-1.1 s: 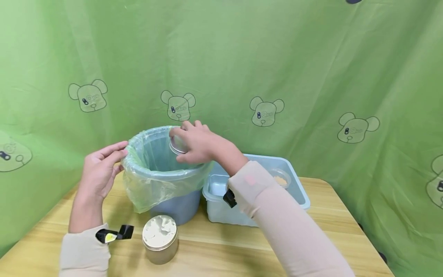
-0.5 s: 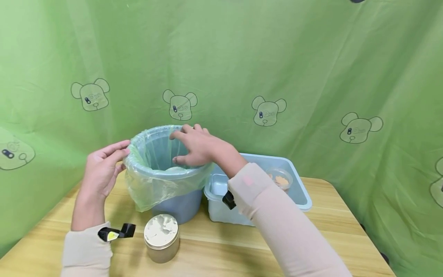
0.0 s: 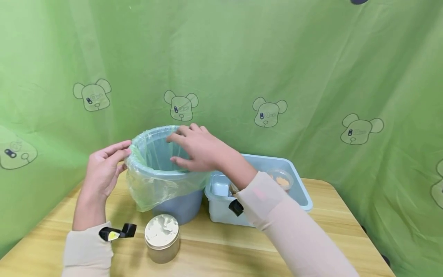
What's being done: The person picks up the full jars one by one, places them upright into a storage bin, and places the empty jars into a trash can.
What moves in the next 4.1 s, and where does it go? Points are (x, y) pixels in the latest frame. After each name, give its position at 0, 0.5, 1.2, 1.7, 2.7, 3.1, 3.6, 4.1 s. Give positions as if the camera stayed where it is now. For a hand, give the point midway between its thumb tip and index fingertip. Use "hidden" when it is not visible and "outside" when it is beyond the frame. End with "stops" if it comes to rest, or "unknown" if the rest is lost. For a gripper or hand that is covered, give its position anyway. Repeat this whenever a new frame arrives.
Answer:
empty jar with gold lid: (163, 239) (163, 239) (163, 239) (163, 239) (159, 238) (162, 241) (165, 245) (164, 249)
right hand: (181, 151) (179, 170) (177, 211) (175, 236) (160, 240) (165, 242) (170, 244) (169, 249)

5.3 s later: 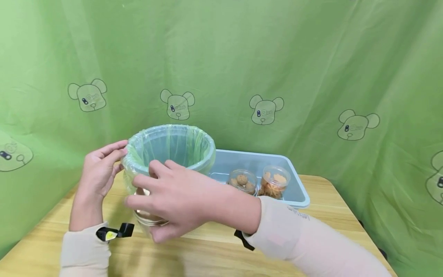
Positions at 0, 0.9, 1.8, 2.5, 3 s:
empty jar with gold lid: (151, 214) (158, 150) (170, 140) (175, 145) (177, 153)
right hand: (155, 213) (158, 150) (173, 139) (179, 148) (180, 154)

